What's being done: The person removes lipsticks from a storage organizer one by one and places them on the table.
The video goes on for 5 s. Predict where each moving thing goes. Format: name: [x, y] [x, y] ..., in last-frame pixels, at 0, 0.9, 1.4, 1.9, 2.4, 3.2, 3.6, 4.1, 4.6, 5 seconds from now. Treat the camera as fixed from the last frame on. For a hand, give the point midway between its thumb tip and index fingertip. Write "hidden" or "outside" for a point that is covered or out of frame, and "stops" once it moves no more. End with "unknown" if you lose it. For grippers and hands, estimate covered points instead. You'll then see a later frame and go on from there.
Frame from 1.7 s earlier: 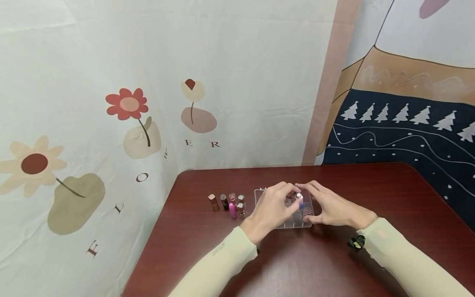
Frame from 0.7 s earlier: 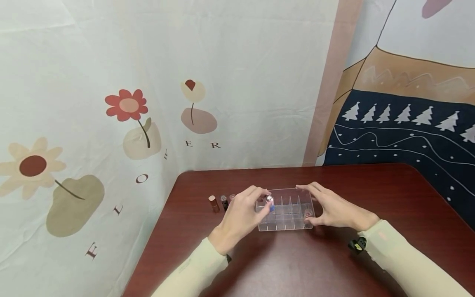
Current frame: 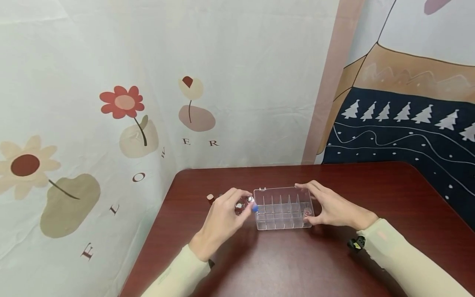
blue and pink gradient lipstick: [253, 205] [229, 212] [221, 212] stops
left hand: [245, 202] [219, 208] [213, 209] [213, 210] [215, 210] [214, 209] [212, 206] [221, 204] [247, 205] [269, 207]

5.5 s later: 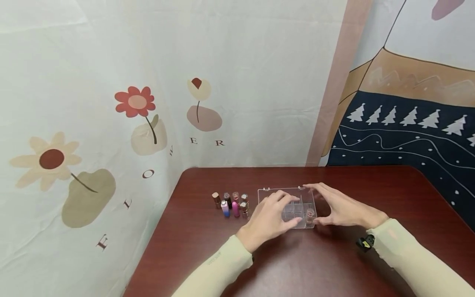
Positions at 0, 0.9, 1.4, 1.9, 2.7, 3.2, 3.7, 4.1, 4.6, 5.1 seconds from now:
clear and gold lipstick: [310, 216] [310, 216] [311, 216] [312, 214] [302, 205] [285, 201] [269, 199] [259, 199] [247, 199] [234, 199]
left hand: [294, 210] [308, 212] [308, 213] [308, 209] [299, 201] [282, 196] [264, 194] [253, 192] [240, 191] [225, 193]

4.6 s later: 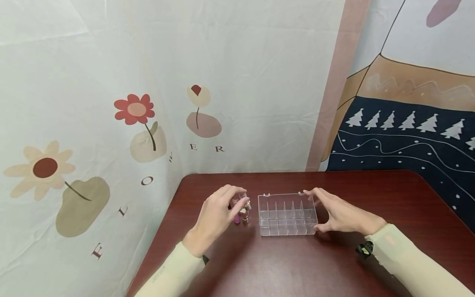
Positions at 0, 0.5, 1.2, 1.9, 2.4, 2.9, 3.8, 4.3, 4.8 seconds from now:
clear and gold lipstick: [247, 205] [233, 205] [219, 207] [212, 208] [212, 211] [213, 214] stops
left hand: [240, 197] [225, 199] [210, 200] [204, 201] [203, 204] [205, 207] [207, 211] stops

